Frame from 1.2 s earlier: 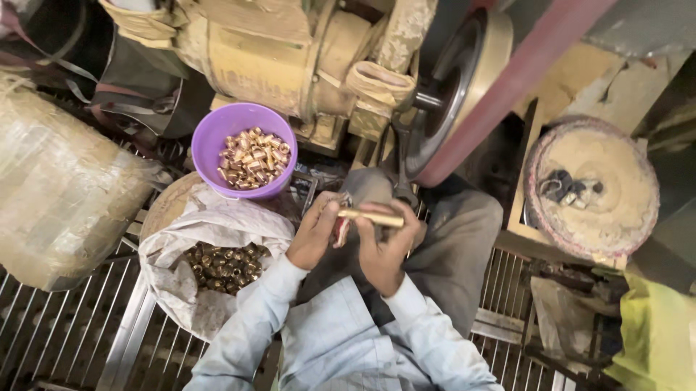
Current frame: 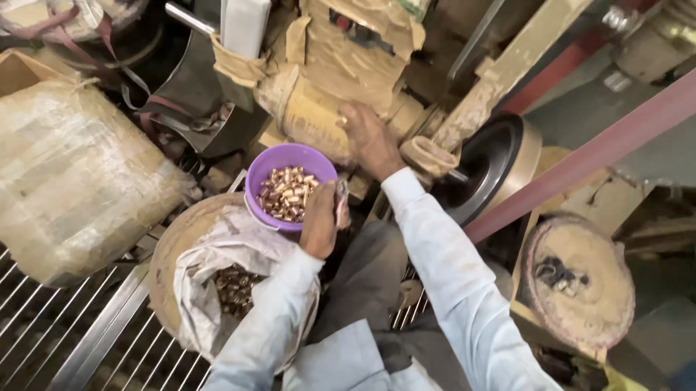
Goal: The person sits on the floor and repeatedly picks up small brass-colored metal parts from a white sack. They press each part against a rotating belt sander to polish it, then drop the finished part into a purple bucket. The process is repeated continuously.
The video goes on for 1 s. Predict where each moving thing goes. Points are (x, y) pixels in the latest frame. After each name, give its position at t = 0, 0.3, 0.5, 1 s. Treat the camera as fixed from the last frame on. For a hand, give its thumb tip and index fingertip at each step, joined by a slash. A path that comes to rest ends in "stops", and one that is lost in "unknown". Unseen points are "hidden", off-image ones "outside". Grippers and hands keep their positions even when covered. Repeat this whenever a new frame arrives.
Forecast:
wooden rod with brass tip: (377, 156) (364, 124) (378, 134) (386, 177)
small red and white pad: (341, 203) (341, 179) (348, 161) (348, 182)
left hand: (330, 184)/(339, 197) (330, 160)/(338, 162) (343, 146)/(342, 137) (340, 161)/(352, 163)
right hand: (342, 124)/(347, 109) (357, 129)/(365, 115) (375, 135)/(388, 130) (390, 183)/(400, 183)

